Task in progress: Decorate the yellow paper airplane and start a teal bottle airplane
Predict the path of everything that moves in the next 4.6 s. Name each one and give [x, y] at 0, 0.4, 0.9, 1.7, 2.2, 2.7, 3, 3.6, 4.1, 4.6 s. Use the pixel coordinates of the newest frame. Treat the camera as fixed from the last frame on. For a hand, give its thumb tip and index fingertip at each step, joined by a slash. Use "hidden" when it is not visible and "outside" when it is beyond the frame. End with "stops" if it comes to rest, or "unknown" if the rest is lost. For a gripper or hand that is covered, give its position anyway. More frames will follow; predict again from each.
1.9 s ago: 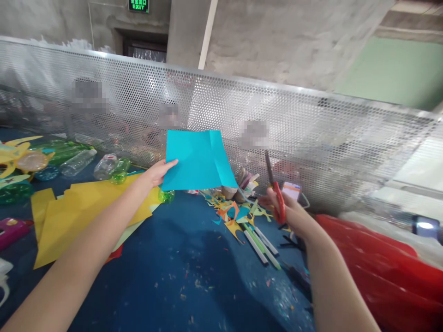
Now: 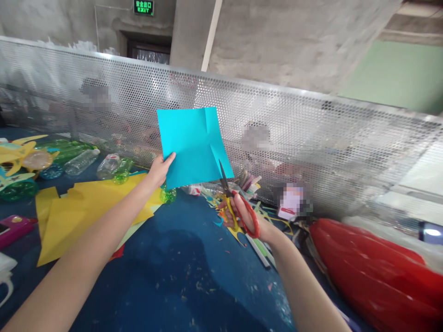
right hand: [232, 193]/[219, 208] [232, 193]/[219, 207] [231, 194]/[219, 207] [234, 193]/[219, 207] [234, 194]/[220, 208] [234, 194]/[219, 208] [234, 194]/[219, 207] [234, 194]/[221, 208] [233, 191]/[227, 213] [229, 191]/[229, 211]

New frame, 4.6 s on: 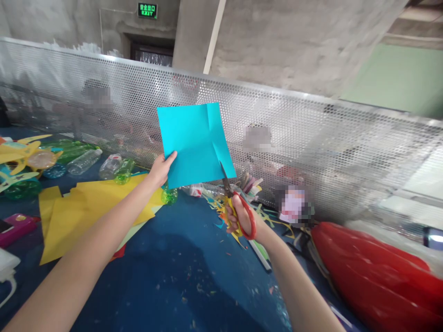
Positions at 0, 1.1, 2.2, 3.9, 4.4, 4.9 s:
teal paper sheet: [195, 145] [200, 150] [198, 159] [201, 153] [201, 154] [203, 159]
left hand: [176, 151]/[179, 148] [182, 153]/[184, 153] [184, 160]/[186, 159] [184, 155]/[186, 155] [184, 156]/[186, 154] [187, 160]/[189, 161]
right hand: [230, 193]/[230, 213] [238, 192]/[223, 211] [231, 193]/[218, 215] unknown

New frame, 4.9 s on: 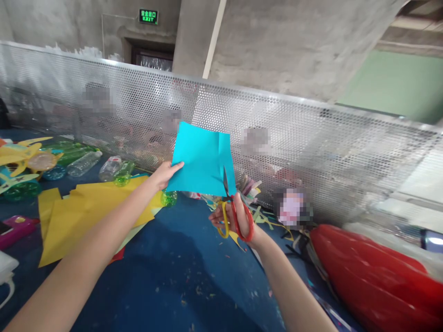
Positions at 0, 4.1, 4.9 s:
teal paper sheet: [202, 161] [215, 174] [212, 178]
red and yellow scissors: [230, 206] [247, 199] [246, 198]
teal paper strip: hidden [252, 163] [245, 158]
left hand: [186, 163]/[188, 163] [201, 171]/[205, 169] [200, 171]/[203, 171]
right hand: [233, 189]/[219, 212] [242, 190]/[232, 198] [244, 190]/[231, 200]

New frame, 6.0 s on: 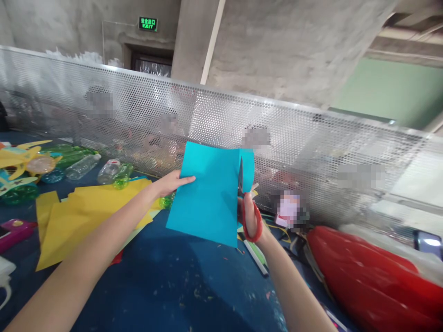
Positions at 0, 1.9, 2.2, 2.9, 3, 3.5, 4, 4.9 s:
teal paper sheet: [209, 194] [211, 194] [210, 196] [212, 202] stops
red and yellow scissors: [244, 201] [245, 200] [247, 199] [252, 199] [252, 199] [252, 199] [253, 198] [264, 222]
teal paper strip: [248, 172] [247, 172] [249, 171] [259, 176] [258, 176] [259, 177] [260, 178] [243, 202]
left hand: [197, 178]/[201, 176] [199, 178]/[203, 175] [202, 181]/[205, 178] [205, 183]/[207, 181] stops
right hand: [243, 192]/[224, 202] [243, 191]/[240, 210] unknown

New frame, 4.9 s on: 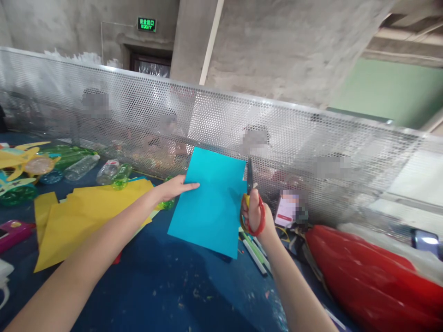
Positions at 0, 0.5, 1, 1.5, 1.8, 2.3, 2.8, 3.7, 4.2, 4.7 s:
teal paper sheet: [210, 201] [200, 192] [199, 205] [198, 205] [201, 203] [210, 243] [207, 250] [214, 253] [220, 235] [226, 229]
red and yellow scissors: [263, 222] [266, 228] [266, 245] [271, 249] stops
clear bottle with red and white label: hidden hidden hidden hidden hidden [197, 194] [197, 194] [202, 191] [203, 187] [212, 196]
green plastic bottle: [165, 205] [165, 205] [165, 205] [165, 205] [165, 205] [165, 205] [162, 193] stops
teal paper strip: [241, 202] [232, 215] stops
left hand: [204, 185]/[206, 181] [195, 181]/[197, 178] [193, 187]/[196, 188] [194, 185]/[197, 185] [194, 192]/[200, 182] [179, 181]/[174, 179] [169, 185]/[166, 175] [183, 202]/[185, 189] [187, 205]/[187, 191] [196, 211]/[196, 194]

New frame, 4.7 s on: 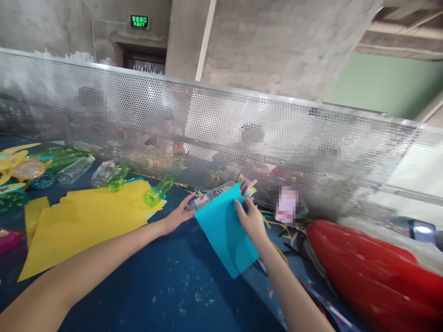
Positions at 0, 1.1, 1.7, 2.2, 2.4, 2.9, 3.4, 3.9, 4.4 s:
teal paper sheet: [226, 229] [224, 198] [212, 188] [210, 191] [207, 195] [205, 201] [206, 203] [216, 209] [219, 211]
clear bottle with red and white label: [211, 196] [224, 183] [223, 193] [224, 199] [222, 201] [221, 208] [217, 209] [212, 214] [215, 220]
left hand: [195, 211]/[194, 194] [202, 210]/[200, 194] [207, 226]/[206, 206] [202, 210]/[210, 216] [203, 213]/[210, 216] [209, 225]/[215, 219] [212, 230]/[216, 218] [212, 235]/[213, 217] [211, 237]/[210, 209]
right hand: [235, 202]/[235, 199] [230, 191]/[235, 191] [232, 196]/[227, 186] [234, 196]/[230, 185] [231, 198]/[225, 189] [225, 201]/[225, 191] [224, 200]/[219, 197] stops

